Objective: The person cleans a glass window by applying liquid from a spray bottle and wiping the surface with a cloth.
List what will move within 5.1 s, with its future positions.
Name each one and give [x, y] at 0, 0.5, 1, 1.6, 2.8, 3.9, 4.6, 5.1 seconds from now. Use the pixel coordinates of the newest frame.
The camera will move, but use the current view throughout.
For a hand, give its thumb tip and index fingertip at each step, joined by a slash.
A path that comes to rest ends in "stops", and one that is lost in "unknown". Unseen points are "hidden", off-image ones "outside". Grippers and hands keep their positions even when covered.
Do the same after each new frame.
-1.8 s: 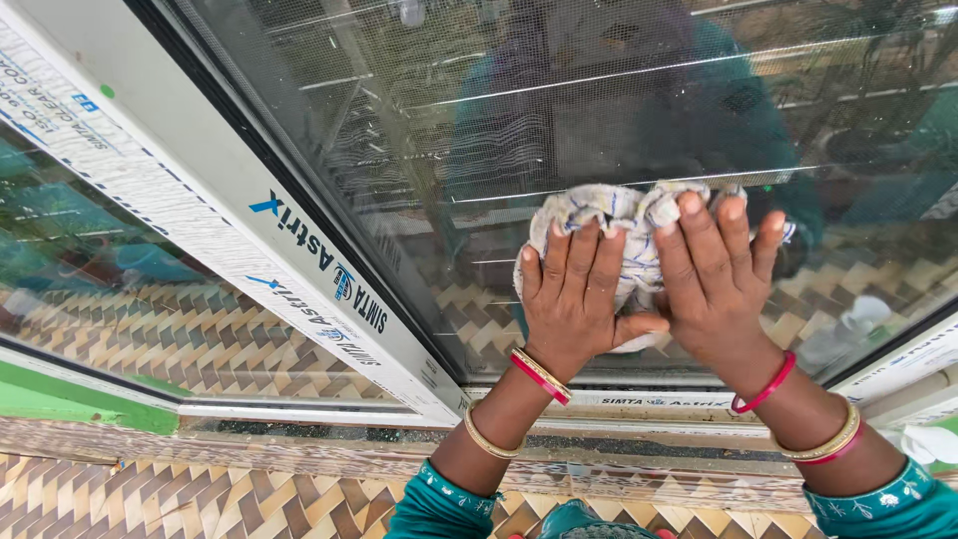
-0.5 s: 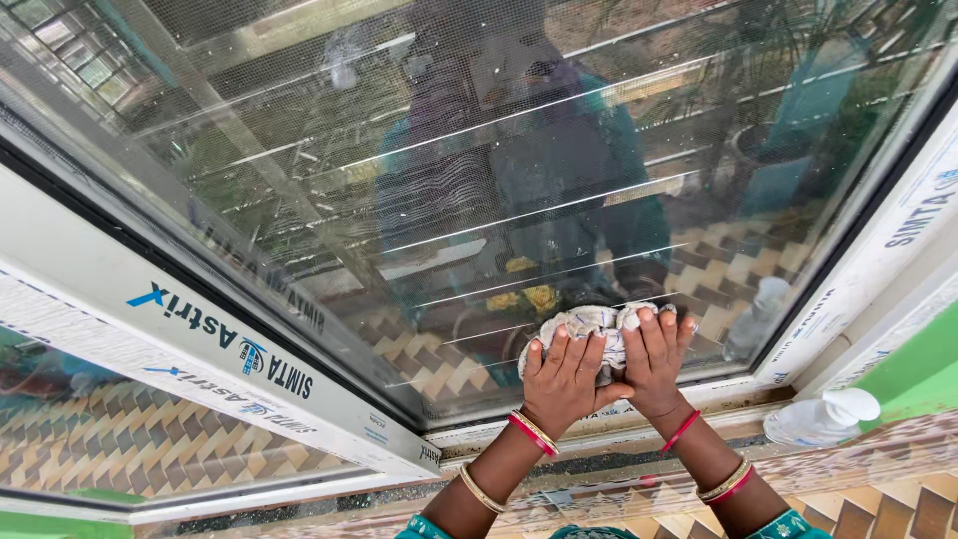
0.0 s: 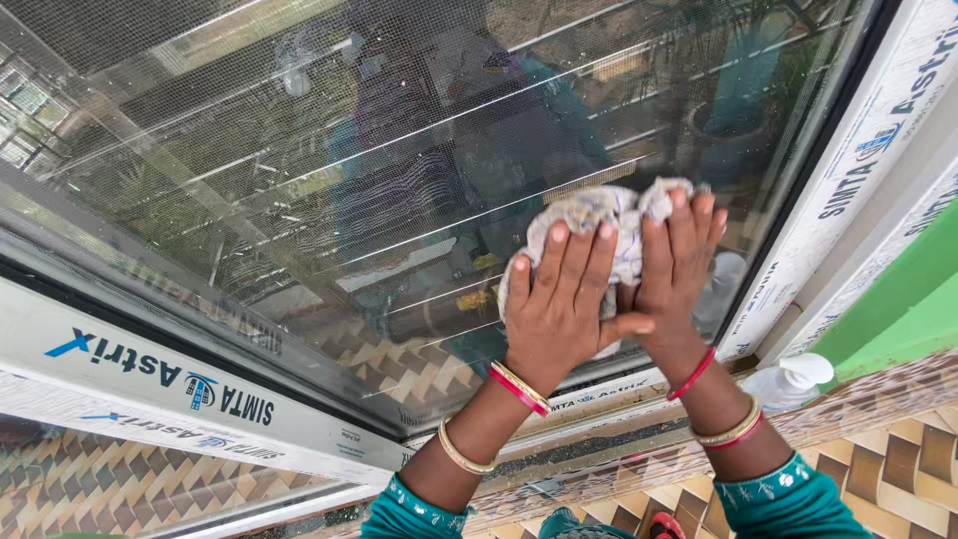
white checked cloth: [606, 247] [617, 294] [638, 288] [688, 129] [658, 255] [609, 298] [530, 284] [527, 372]
left hand: [651, 323]/[602, 230] [658, 361]/[624, 286] [674, 361]/[648, 282] [765, 241]/[712, 100] [695, 345]/[667, 254] [641, 360]/[609, 298] [569, 348]/[504, 287] [554, 406]/[523, 381]
right hand: [634, 251]/[651, 214] [633, 313]/[656, 280] [643, 303]/[682, 275] [703, 171]/[772, 99] [665, 281]/[713, 243] [619, 324]/[648, 289] [552, 304]/[548, 264] [550, 378]/[532, 363]

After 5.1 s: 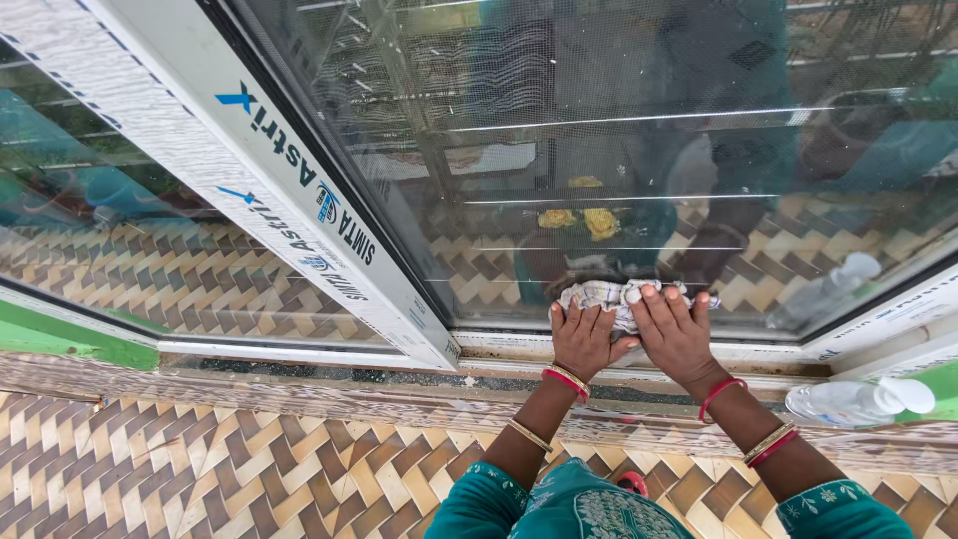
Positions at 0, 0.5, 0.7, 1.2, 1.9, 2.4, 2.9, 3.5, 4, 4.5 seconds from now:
white checked cloth: [621, 302] [605, 230] [574, 301] [526, 203] [507, 305] [471, 241] [475, 279] [461, 297] [452, 327] [455, 318]
left hand: [637, 342]/[610, 310] [625, 306]/[589, 225] [590, 345]/[570, 301] [554, 275]/[500, 202] [536, 330]/[497, 293] [491, 267]/[443, 231] [499, 289]/[454, 264] [491, 317]/[443, 296] [496, 354]/[445, 331] [495, 348]/[450, 324]
right hand: [643, 314]/[634, 293] [629, 259]/[643, 212] [594, 317]/[595, 291] [565, 227]/[557, 186] [521, 306]/[491, 285] [492, 251]/[459, 218] [481, 280]/[448, 252] [474, 308]/[436, 285] [470, 348]/[432, 328] [470, 344]/[433, 324]

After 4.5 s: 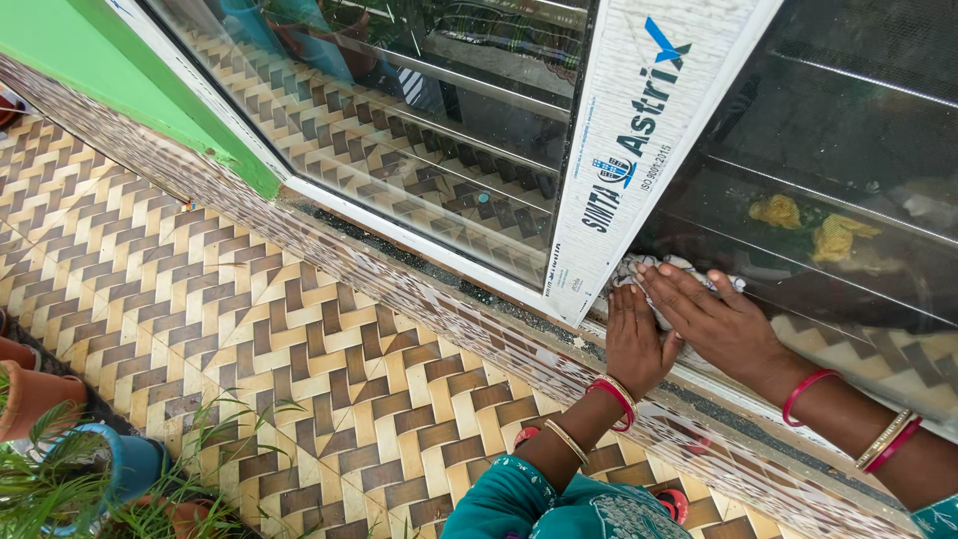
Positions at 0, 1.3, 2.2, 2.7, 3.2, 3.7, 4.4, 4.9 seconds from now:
white checked cloth: [656, 281] [659, 306] [666, 339] [813, 235] [702, 364] [890, 256] [789, 358] [880, 356]
left hand: [678, 329]/[635, 286] [678, 356]/[643, 311] [682, 395]/[648, 332] [821, 322]/[778, 230] [712, 417]/[694, 358] [867, 356]/[845, 271] [795, 415]/[773, 365] [852, 416]/[840, 360]
right hand: [669, 314]/[642, 278] [677, 345]/[655, 304] [684, 361]/[667, 327] [866, 266]/[867, 214] [731, 398]/[720, 361] [925, 305]/[940, 261] [817, 386]/[831, 357] [907, 389]/[947, 360]

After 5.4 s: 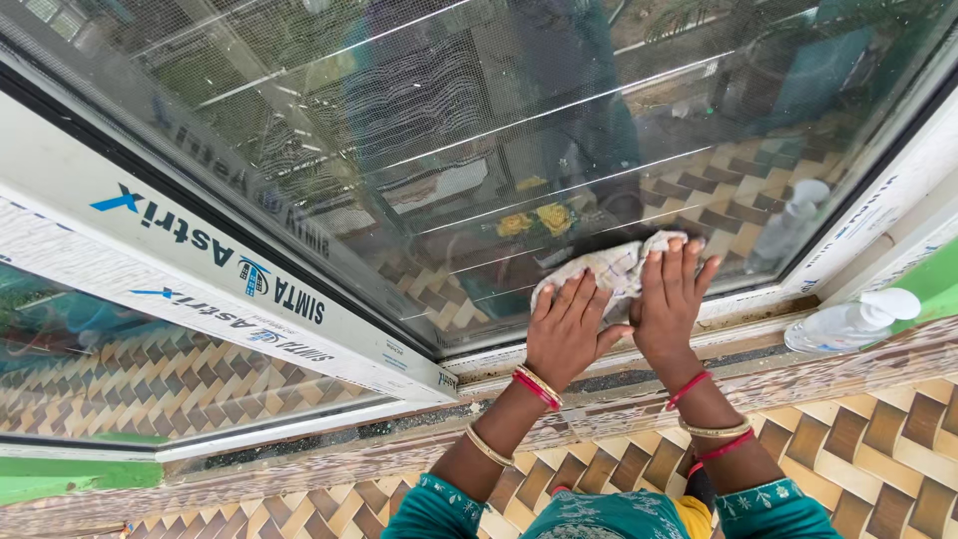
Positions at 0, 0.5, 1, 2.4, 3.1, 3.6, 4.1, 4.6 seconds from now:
white checked cloth: [617, 273] [645, 271] [682, 201] [757, 116] [753, 202] [752, 223] [808, 123] [786, 183]
left hand: [632, 329]/[603, 285] [652, 329]/[638, 277] [699, 283]/[679, 216] [788, 218]/[770, 98] [769, 285]/[764, 193] [762, 306]/[767, 216] [831, 242]/[815, 119] [804, 285]/[808, 177]
right hand: [645, 283]/[652, 247] [663, 290]/[690, 254] [710, 220]/[739, 173] [763, 167]/[834, 86] [755, 215]/[824, 173] [751, 245]/[813, 207] [802, 155]/[885, 98] [783, 215]/[840, 176]

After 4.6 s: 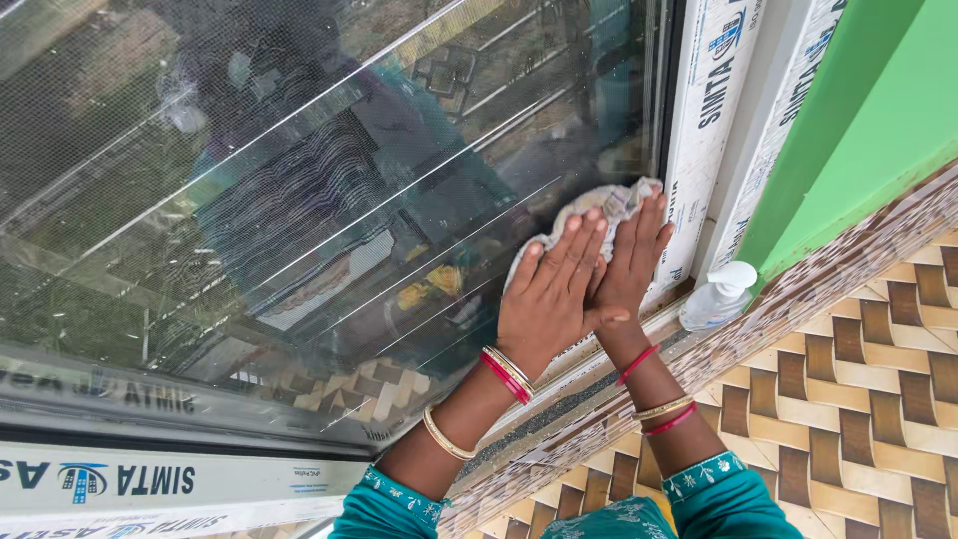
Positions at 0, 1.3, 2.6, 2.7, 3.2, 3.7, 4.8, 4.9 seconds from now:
white checked cloth: [591, 225] [579, 310] [472, 393] [497, 379] [588, 330] [511, 373] [574, 350] [598, 335]
left hand: [630, 309]/[598, 221] [595, 376]/[572, 310] [491, 437]/[444, 416] [524, 420]/[472, 397] [641, 368]/[602, 319] [535, 433]/[488, 393] [612, 399]/[558, 354] [638, 392]/[590, 338]
right hand: [602, 248]/[633, 207] [580, 318]/[601, 293] [484, 415]/[462, 391] [511, 394]/[496, 368] [595, 330]/[604, 301] [520, 391]/[521, 358] [590, 352]/[592, 319] [609, 337]/[626, 301]

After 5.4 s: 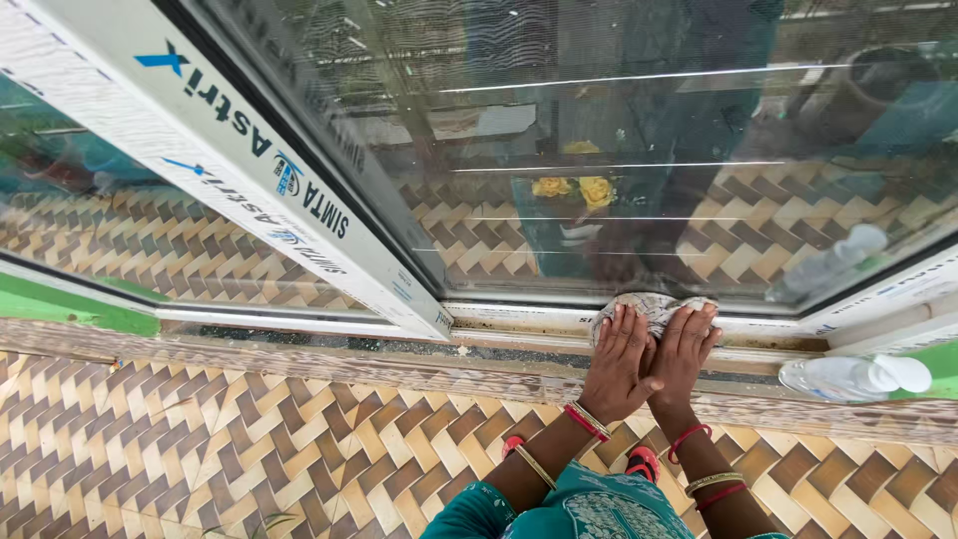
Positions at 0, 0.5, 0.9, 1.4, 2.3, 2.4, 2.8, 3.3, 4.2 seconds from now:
white checked cloth: [647, 316] [490, 312] [549, 328] [566, 349] [561, 361] stops
clear pump bottle with white top: [850, 377] [850, 377] [850, 377] [850, 377] [850, 377] [850, 377] [850, 377] [788, 404] [388, 414]
left hand: [665, 386]/[639, 313] [480, 349]/[462, 313] [560, 393]/[543, 330] [607, 395]/[579, 344] [634, 401]/[612, 355] [674, 418]/[658, 369] [825, 430]/[821, 366] [791, 427]/[781, 381] [335, 450]/[334, 407]
right hand: [651, 332]/[691, 307] [491, 341]/[476, 306] [572, 361]/[569, 327] [607, 383]/[604, 350] [661, 401]/[665, 369] [714, 412]/[729, 382] [840, 428]/[907, 412] [817, 434]/[859, 410] [353, 438]/[355, 355]

